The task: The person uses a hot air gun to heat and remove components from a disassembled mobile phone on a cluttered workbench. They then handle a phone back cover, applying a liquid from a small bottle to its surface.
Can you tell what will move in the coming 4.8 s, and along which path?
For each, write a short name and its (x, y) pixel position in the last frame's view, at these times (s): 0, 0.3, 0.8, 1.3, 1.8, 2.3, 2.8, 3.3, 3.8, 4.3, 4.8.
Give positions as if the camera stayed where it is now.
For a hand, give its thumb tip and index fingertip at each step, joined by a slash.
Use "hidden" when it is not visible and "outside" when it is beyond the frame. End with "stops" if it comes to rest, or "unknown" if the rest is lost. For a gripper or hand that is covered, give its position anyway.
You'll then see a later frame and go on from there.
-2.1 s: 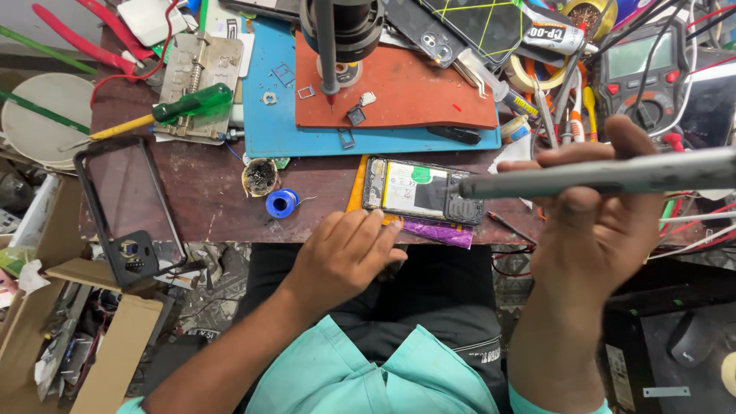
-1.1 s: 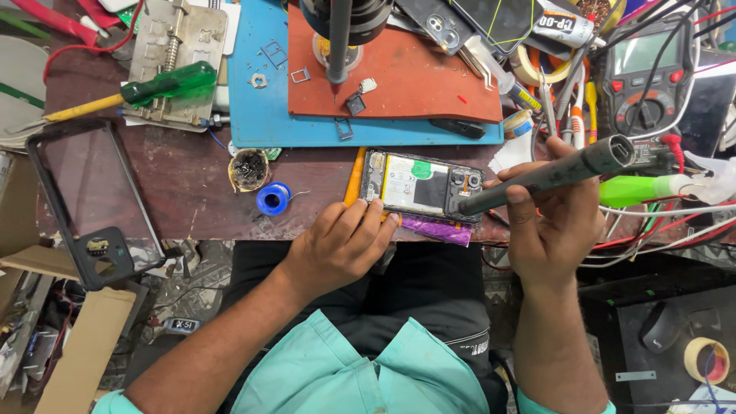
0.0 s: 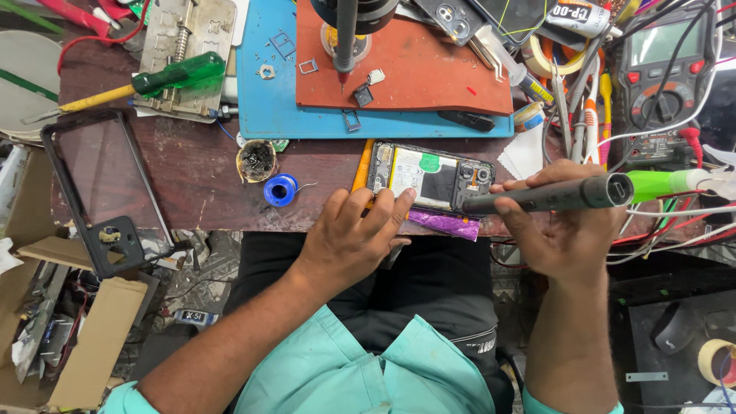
grey pen-shaped electric screwdriver: (546, 197) (556, 194) (555, 207) (548, 203) (536, 209) (550, 199) (546, 196) (550, 191) (598, 207) (528, 289) (521, 296)
left hand: (406, 238)/(409, 191) (400, 234)/(410, 190) (391, 228)/(408, 190) (397, 239)/(408, 191) (395, 229)/(407, 188) (407, 251)/(410, 198) outside outside (262, 137)/(246, 141) (376, 304)/(370, 293) (379, 316)/(365, 304)
right hand: (505, 195)/(542, 176) (515, 200)/(538, 179) (510, 201)/(534, 190) (501, 200)/(524, 191) (492, 207)/(510, 197) (503, 191)/(521, 189) (499, 192)/(514, 186) (512, 189)/(529, 177) (569, 204)/(605, 175) (499, 298)/(534, 242) (491, 307)/(527, 250)

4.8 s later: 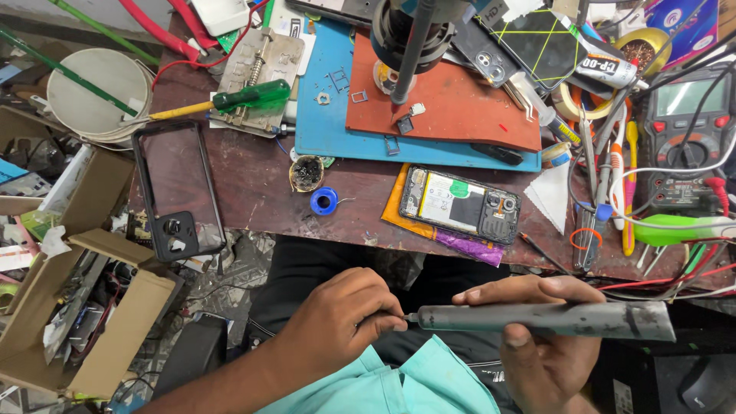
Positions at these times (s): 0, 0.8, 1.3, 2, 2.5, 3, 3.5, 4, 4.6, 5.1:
grey pen-shaped electric screwdriver: (543, 319) (510, 338) (503, 332) (525, 169) (509, 174) (478, 165) (483, 165) stops
left hand: (403, 328)/(390, 315) (387, 329)/(389, 320) (384, 315)/(375, 318) (419, 243)/(406, 202) (414, 238)/(411, 212) stops
right hand: (513, 327)/(550, 276) (473, 343)/(504, 294) (469, 342)/(494, 299) (491, 170)/(534, 139) (476, 175)/(515, 147) (446, 180)/(463, 155) (449, 177)/(468, 156) (459, 158)/(471, 165) (455, 162)/(463, 166) (453, 163)/(462, 165)

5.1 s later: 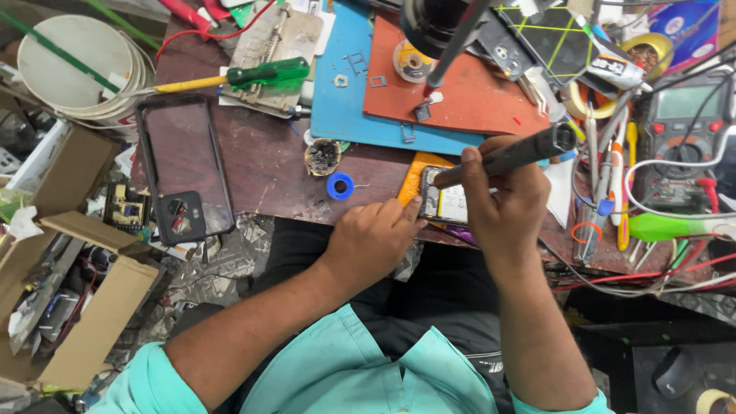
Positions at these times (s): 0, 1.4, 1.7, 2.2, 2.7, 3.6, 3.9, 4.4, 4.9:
grey pen-shaped electric screwdriver: (504, 159) (466, 158) (469, 167) (498, 183) (510, 183) (521, 187) (519, 183) (508, 164) (496, 158)
opened smartphone with exposed battery: (469, 200) (505, 214) (505, 214) (505, 214) (505, 214) (505, 214) (505, 214) (505, 214) (475, 208)
red USB charging cable: hidden (578, 308) (555, 346) (696, 179) (722, 175) (710, 199) (717, 184) (701, 165) (685, 132)
left hand: (422, 228)/(417, 202) (473, 181)/(458, 161) (476, 189)/(463, 166) (496, 202)/(490, 169) (502, 204)/(499, 166) (507, 205)/(503, 175) (508, 201)/(502, 172) (489, 183)/(484, 165) (445, 228)/(442, 146)
right hand: (469, 153)/(477, 156) (544, 337)/(541, 329) (525, 361)/(529, 343) (638, 174)/(654, 168) (618, 151)/(700, 106) (610, 165)/(688, 129) (611, 160)/(676, 120) (495, 173)/(553, 101) (463, 169)/(557, 87)

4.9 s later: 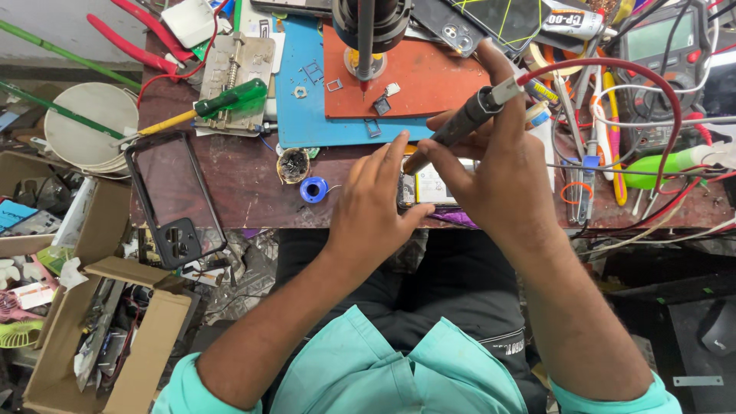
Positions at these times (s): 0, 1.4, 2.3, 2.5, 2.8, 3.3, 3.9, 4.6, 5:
grey pen-shaped electric screwdriver: (453, 130) (543, 138) (535, 140) (535, 140) (534, 141) (536, 141) (533, 146) (520, 142) (502, 124)
opened smartphone with exposed battery: (451, 184) (489, 192) stops
red USB charging cable: (627, 66) (709, 113) (682, 110) (680, 111) (679, 111) (680, 113) (678, 118) (661, 107) (632, 39)
left hand: (430, 209)/(406, 130) (464, 233)/(442, 166) (465, 233)/(437, 183) stops
right hand: (426, 148)/(492, 49) (516, 150)/(582, 112) (512, 150)/(579, 109) (513, 150)/(580, 109) (511, 150)/(579, 109) (514, 150)/(582, 110) (515, 157)/(583, 114) (500, 146)/(554, 122) (480, 138)/(506, 114)

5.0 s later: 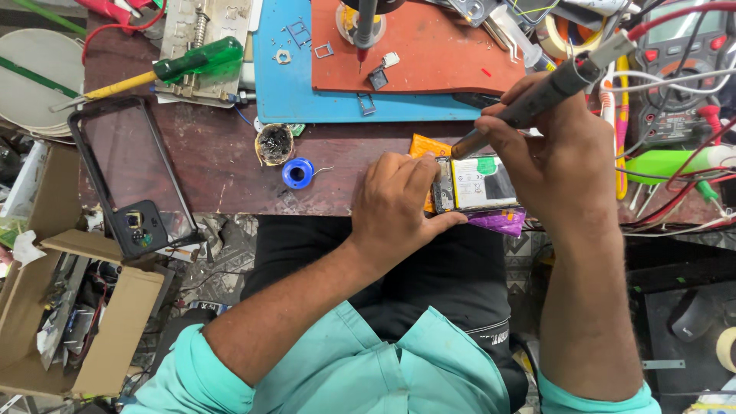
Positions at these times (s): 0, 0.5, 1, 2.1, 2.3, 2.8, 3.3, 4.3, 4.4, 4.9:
grey pen-shaped electric screwdriver: (523, 110) (554, 128) outside (485, 56) (485, 56) (485, 56) (485, 56) (473, 50) (475, 47) (579, 80)
opened smartphone with exposed battery: (485, 182) (489, 181) (460, 182) (454, 186) (454, 187) (448, 181) (474, 185) (465, 184) stops
red USB charging cable: (679, 14) (707, 94) outside (649, 107) (649, 107) (649, 107) (649, 107) (628, 95) (629, 85) hidden
left hand: (461, 222)/(434, 173) (460, 219)/(434, 171) (429, 217)/(426, 149) (417, 218)/(422, 156) (417, 219)/(424, 153) (409, 212)/(416, 150) (430, 226)/(430, 154) (423, 213)/(437, 157) (429, 220)/(440, 166) (269, 6)/outside
right hand: (486, 121)/(517, 96) (521, 118)/(560, 89) outside (587, 133)/(557, 118) (539, 191)/(543, 178) (490, 215)/(525, 175) (527, 219)/(557, 164) (540, 44)/(522, 67) (544, 41)/(528, 57) (649, 96)/(630, 85)

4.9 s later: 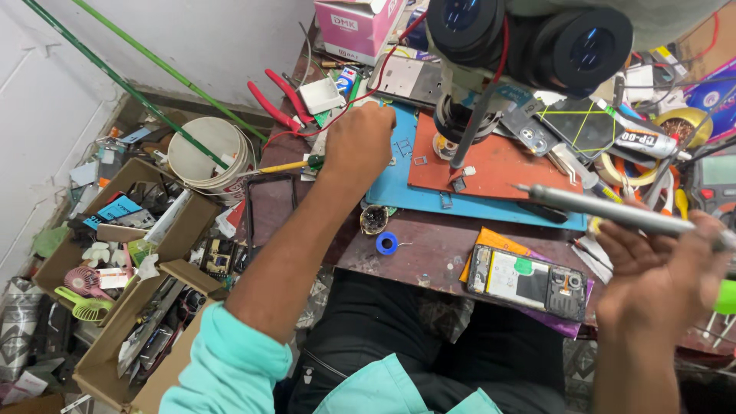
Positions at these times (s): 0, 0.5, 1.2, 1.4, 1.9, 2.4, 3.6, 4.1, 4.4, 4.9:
grey pen-shaped electric screwdriver: (627, 215) (663, 239) (651, 275) (616, 327) (641, 344) (667, 362) (672, 322) outside outside outside
left hand: (386, 130)/(387, 125) (394, 132)/(397, 129) (394, 139)/(399, 136) (402, 151)/(404, 145) (399, 147)/(403, 141) (403, 160)/(402, 155) (388, 141)/(393, 135) (406, 133)/(399, 119) (410, 259)/(409, 252) (542, 325)/(536, 317)
right hand: (705, 235)/(688, 223) (727, 300)/(698, 273) (709, 281)/(682, 267) (688, 282)/(662, 271) (705, 283)/(677, 282) (716, 298)/(688, 305) outside outside outside outside

